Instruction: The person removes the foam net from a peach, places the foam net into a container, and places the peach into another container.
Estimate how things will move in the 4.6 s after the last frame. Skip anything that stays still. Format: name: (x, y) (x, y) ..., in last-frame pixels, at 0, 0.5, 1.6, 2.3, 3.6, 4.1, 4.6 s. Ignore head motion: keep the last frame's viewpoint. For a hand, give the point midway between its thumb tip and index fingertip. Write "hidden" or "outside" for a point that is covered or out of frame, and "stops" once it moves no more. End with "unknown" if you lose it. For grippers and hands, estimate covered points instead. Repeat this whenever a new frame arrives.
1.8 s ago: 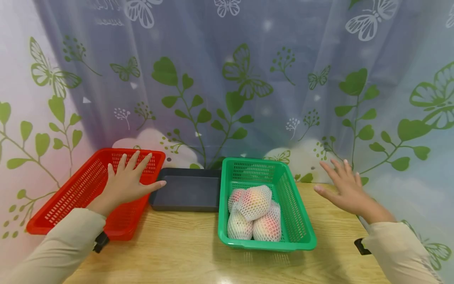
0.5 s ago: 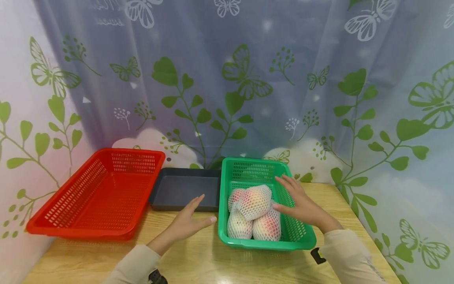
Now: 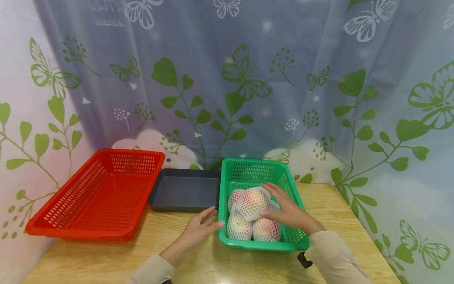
yellow-pink peach: (253, 202) (253, 203) (254, 201) (254, 201) (225, 199) (199, 209) (185, 220)
white foam net: (252, 204) (251, 204) (251, 203) (252, 202) (223, 200) (196, 210) (182, 222)
left hand: (219, 209) (221, 215) (221, 216) (221, 215) (195, 203) (182, 205) (173, 213)
right hand: (260, 194) (252, 195) (248, 195) (249, 194) (223, 191) (197, 201) (185, 213)

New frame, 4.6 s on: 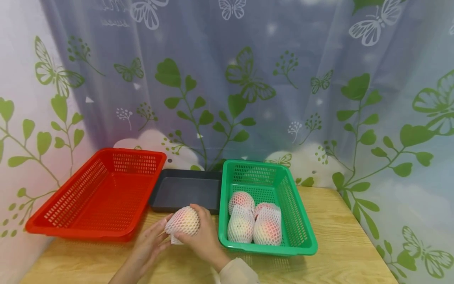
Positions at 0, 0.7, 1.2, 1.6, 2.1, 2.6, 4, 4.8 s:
left hand: (174, 213) (179, 218) (179, 214) (177, 214) (178, 213) (179, 210) (176, 207) (179, 203)
right hand: (186, 214) (184, 219) (191, 215) (195, 212) (196, 212) (196, 209) (196, 207) (197, 199)

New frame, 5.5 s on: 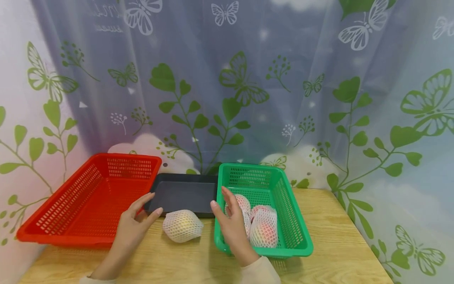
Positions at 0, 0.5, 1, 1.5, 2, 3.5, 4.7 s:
left hand: (163, 198) (149, 204) (147, 206) (161, 202) (172, 203) (182, 213) (177, 212)
right hand: (218, 191) (229, 199) (230, 202) (222, 200) (204, 199) (191, 216) (188, 217)

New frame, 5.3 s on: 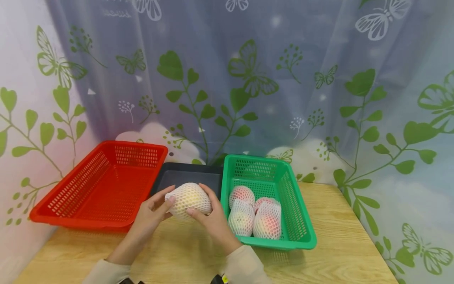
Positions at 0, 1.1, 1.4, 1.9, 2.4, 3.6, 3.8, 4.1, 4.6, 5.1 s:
yellow-pink peach: (189, 201) (205, 203) (204, 204) (204, 206) (202, 207) (196, 211) (194, 211) (191, 210) (185, 208) (162, 201)
white foam net: (189, 201) (207, 203) (206, 204) (206, 206) (205, 207) (201, 210) (200, 210) (201, 209) (197, 207) (203, 193)
left hand: (179, 190) (189, 199) (190, 201) (192, 201) (194, 202) (193, 207) (192, 208) (189, 207) (183, 205) (164, 198)
right hand: (196, 192) (214, 194) (213, 195) (215, 196) (214, 197) (210, 200) (210, 200) (215, 196) (216, 196) (220, 185)

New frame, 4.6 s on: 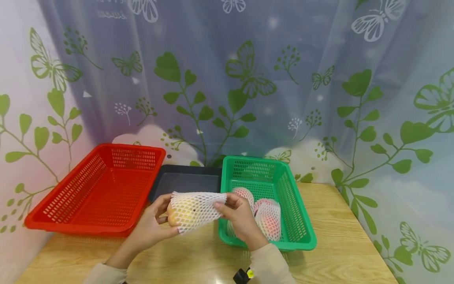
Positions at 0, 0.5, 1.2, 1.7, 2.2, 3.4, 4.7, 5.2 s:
yellow-pink peach: (184, 211) (161, 204) (107, 196) (92, 198) (95, 206) (99, 211) (102, 211) (108, 214)
white foam net: (196, 210) (202, 196) (195, 178) (184, 177) (181, 188) (183, 193) (183, 194) (190, 190)
left hand: (182, 208) (163, 201) (113, 192) (96, 193) (102, 200) (107, 205) (109, 203) (111, 203)
right hand: (216, 198) (220, 187) (212, 173) (200, 177) (198, 184) (202, 189) (201, 182) (201, 176)

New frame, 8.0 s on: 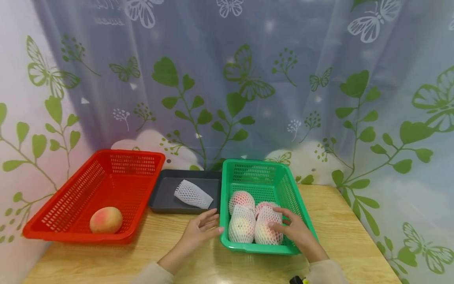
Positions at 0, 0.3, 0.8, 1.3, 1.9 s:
right hand: (268, 211) (266, 216) (265, 219) stops

